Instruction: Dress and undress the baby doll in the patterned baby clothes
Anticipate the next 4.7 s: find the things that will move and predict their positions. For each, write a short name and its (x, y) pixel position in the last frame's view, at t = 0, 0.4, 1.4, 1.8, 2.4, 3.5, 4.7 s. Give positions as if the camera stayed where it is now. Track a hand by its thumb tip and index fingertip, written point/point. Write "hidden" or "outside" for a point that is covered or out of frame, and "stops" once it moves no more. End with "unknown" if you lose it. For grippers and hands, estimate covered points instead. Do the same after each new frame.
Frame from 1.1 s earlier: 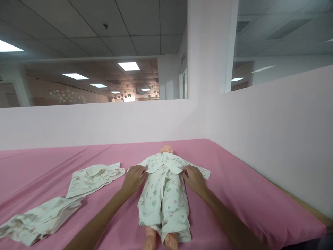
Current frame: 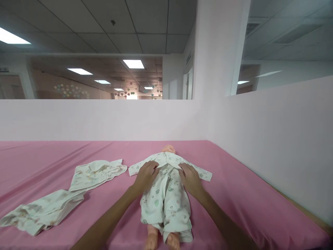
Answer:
left hand: (156, 168)/(158, 169) (162, 177)/(159, 181) (163, 162)/(168, 158) stops
right hand: (182, 170)/(178, 170) (174, 178)/(175, 183) (166, 154)/(166, 156) (167, 153)/(167, 152) unknown

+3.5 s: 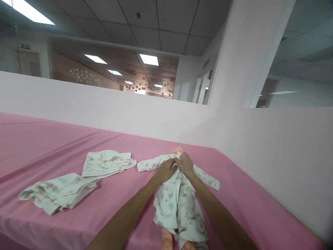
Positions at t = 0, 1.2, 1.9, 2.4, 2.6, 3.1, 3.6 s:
right hand: (177, 158)/(180, 157) (182, 161)/(183, 161) (185, 156)/(187, 159) (179, 167)/(181, 168) (182, 168)/(181, 168) (181, 169)/(182, 169) (181, 167)/(184, 168)

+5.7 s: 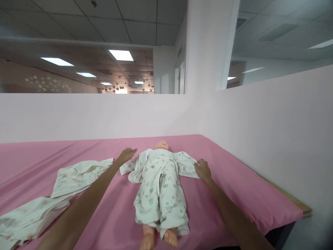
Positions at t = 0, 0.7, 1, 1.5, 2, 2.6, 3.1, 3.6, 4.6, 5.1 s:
patterned baby shirt: (180, 162) (180, 163) (177, 162) (140, 171) (144, 167) (144, 168) (141, 170) (183, 164) (186, 165) (188, 169)
left hand: (136, 149)/(133, 156) (140, 153)/(138, 153) (139, 152)/(136, 153) (136, 156)/(137, 155) (129, 157)/(130, 157) (134, 159)/(135, 159) (134, 158)/(137, 159) (133, 152)/(133, 152) (171, 158)/(172, 157) (173, 160)/(175, 158)
right hand: (196, 164)/(197, 163) (196, 164)/(196, 164) (194, 161)/(194, 160) (144, 159)/(141, 159) (146, 161)/(143, 152) (146, 153)/(148, 147) (150, 150)/(151, 146) (201, 161)/(202, 167) (211, 161)/(210, 162) (199, 158)/(203, 160)

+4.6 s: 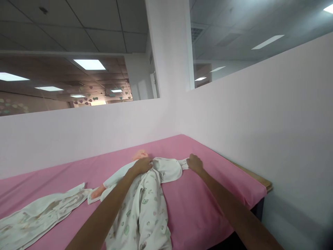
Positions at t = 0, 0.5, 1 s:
patterned baby shirt: (168, 169) (170, 172) (174, 174)
left hand: (151, 165)/(153, 163) (154, 166)/(156, 165) (169, 169)/(168, 163)
right hand: (191, 159)/(190, 160) (179, 158)/(184, 160) (181, 161)/(181, 163)

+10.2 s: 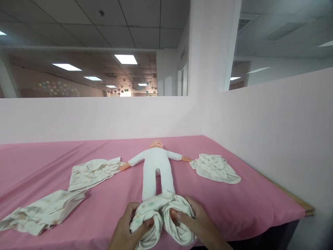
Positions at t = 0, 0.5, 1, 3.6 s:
patterned baby pants: (162, 217) (160, 238) (158, 227) hidden
right hand: (177, 210)/(175, 203) (195, 249)/(187, 232) (216, 211)/(207, 202) unknown

